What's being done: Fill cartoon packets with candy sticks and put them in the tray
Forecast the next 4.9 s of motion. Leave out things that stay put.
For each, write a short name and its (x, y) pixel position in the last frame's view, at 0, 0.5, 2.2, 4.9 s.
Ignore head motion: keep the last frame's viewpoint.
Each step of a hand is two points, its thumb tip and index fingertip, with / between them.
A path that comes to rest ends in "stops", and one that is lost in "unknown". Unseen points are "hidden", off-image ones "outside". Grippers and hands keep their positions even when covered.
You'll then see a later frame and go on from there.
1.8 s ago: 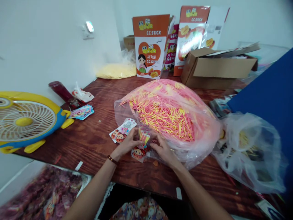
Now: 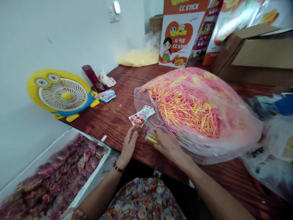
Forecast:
stack of filled cartoon candy packets: (152, 137) (126, 167) hidden hidden
left hand: (137, 131)/(138, 126) (124, 156)/(129, 151) (77, 155)/(77, 154) (79, 160)/(79, 168)
right hand: (155, 143)/(153, 133) (137, 158)/(129, 159) (95, 156)/(93, 159) (127, 150)/(123, 152)

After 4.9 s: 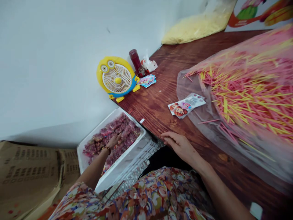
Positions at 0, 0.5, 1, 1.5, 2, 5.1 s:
cartoon girl packet: (187, 106) (187, 106) (188, 105) (184, 103) (203, 115) outside
left hand: (123, 132)/(122, 138) (135, 109)/(136, 109) (191, 102)/(184, 99) (183, 96)/(180, 94) (219, 113)/(211, 113) outside
right hand: (165, 138)/(160, 138) (190, 126)/(182, 125) (243, 125)/(231, 122) (250, 125)/(237, 123) (243, 107)/(237, 107) outside

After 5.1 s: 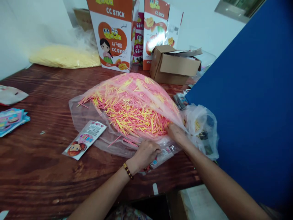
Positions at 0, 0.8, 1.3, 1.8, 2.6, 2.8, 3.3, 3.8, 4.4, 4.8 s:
cartoon girl packet: (158, 158) (141, 159) (121, 160) (119, 162) (110, 164) (108, 164) (105, 165) (99, 168) (93, 170) (95, 171)
bunch of pink and yellow candy sticks: hidden (163, 125) (161, 125) (150, 128) (132, 143) (128, 144) (125, 144) (127, 139) (128, 134) (125, 145)
left hand: (160, 152)/(159, 155) (147, 150)/(148, 152) (125, 147)/(125, 148) (122, 150)/(121, 149) (111, 153)/(110, 152) (107, 155)/(105, 154) (104, 154)/(104, 153) (96, 157)/(96, 155) (88, 159)/(89, 158) (91, 159)/(92, 158)
right hand: (167, 129)/(167, 131) (163, 127)/(163, 129) (161, 126)/(161, 129) (146, 130)/(147, 132) (136, 146)/(129, 144) (129, 152)/(127, 153) (127, 152)/(124, 152) (125, 141)/(124, 144) (122, 136)/(120, 138) (121, 149)/(118, 148)

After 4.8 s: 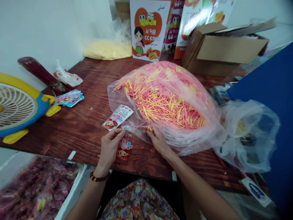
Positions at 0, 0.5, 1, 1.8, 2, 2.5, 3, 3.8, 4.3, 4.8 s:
cartoon girl packet: (125, 144) (144, 149) (148, 148) (139, 131) (138, 127) (140, 128) (138, 125) (145, 124) stops
bunch of pink and yellow candy sticks: (149, 130) (168, 118) (159, 126) (150, 125) (148, 121) (145, 123) (142, 119) stops
left hand: (125, 131)/(125, 131) (147, 136)/(146, 138) (150, 134)/(151, 134) (144, 120)/(147, 122) (143, 119)/(147, 122) (148, 128)/(148, 127) (140, 124)/(139, 120) (122, 112)/(117, 108) (120, 112)/(116, 109) (117, 109)/(117, 111)
right hand: (147, 132)/(145, 130) (168, 112)/(168, 111) (157, 122)/(154, 121) (171, 107)/(165, 110) (157, 119)/(156, 118) (149, 123)/(151, 124) (145, 118)/(150, 123) unknown

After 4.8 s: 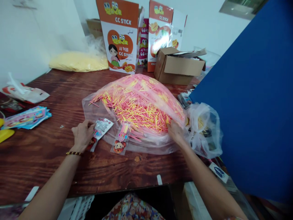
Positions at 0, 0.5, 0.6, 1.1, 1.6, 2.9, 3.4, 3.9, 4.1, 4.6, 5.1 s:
cartoon girl packet: (95, 135) (94, 136) (93, 136) (107, 143) (118, 154) (126, 160) (132, 153) (128, 142) (124, 140) (122, 140) (116, 138)
bunch of pink and yellow candy sticks: (168, 122) (161, 117) (161, 117) (146, 130) (142, 136) (147, 129) (137, 139) (130, 137) (128, 135) (126, 133) (121, 130)
left hand: (94, 123)/(95, 126) (93, 122)/(94, 123) (90, 122)/(92, 122) (106, 131)/(102, 130) (118, 141)/(114, 140) (132, 146)/(133, 150) (133, 141)/(134, 141) (127, 133)/(131, 133) (123, 131)/(127, 131) (121, 129)/(125, 128) (114, 125)/(118, 125)
right hand: (168, 124)/(169, 124) (162, 120)/(161, 122) (162, 120)/(162, 122) (143, 133)/(142, 132) (140, 139)/(137, 139) (147, 125)/(144, 123) (137, 127)/(130, 130) (129, 123)/(121, 122) (130, 119)/(122, 120) (125, 118)/(121, 122) (145, 100)/(137, 106)

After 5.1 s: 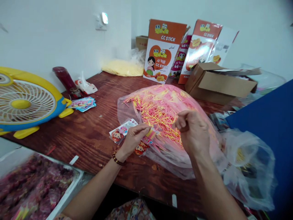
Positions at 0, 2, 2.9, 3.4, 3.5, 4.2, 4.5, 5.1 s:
cartoon girl packet: (123, 131) (126, 129) (123, 130) (120, 131) (119, 130) (139, 158) (143, 164) (144, 165)
bunch of pink and yellow candy sticks: hidden hidden (196, 141) (195, 134) (194, 134) (170, 141) (160, 142) (178, 141)
left hand: (147, 128)/(149, 128) (127, 126)/(125, 121) (126, 124)/(124, 121) (125, 122)/(122, 122) (124, 121)/(121, 121) (148, 145)/(143, 146) (154, 152)/(149, 155) (152, 153)/(149, 159)
right hand: (187, 114)/(176, 118) (195, 146)/(198, 146) (195, 143)/(196, 145) (193, 136)/(192, 139) (190, 134)/(189, 137) (167, 141)/(166, 142) (160, 146)/(157, 148) (179, 136)/(178, 134)

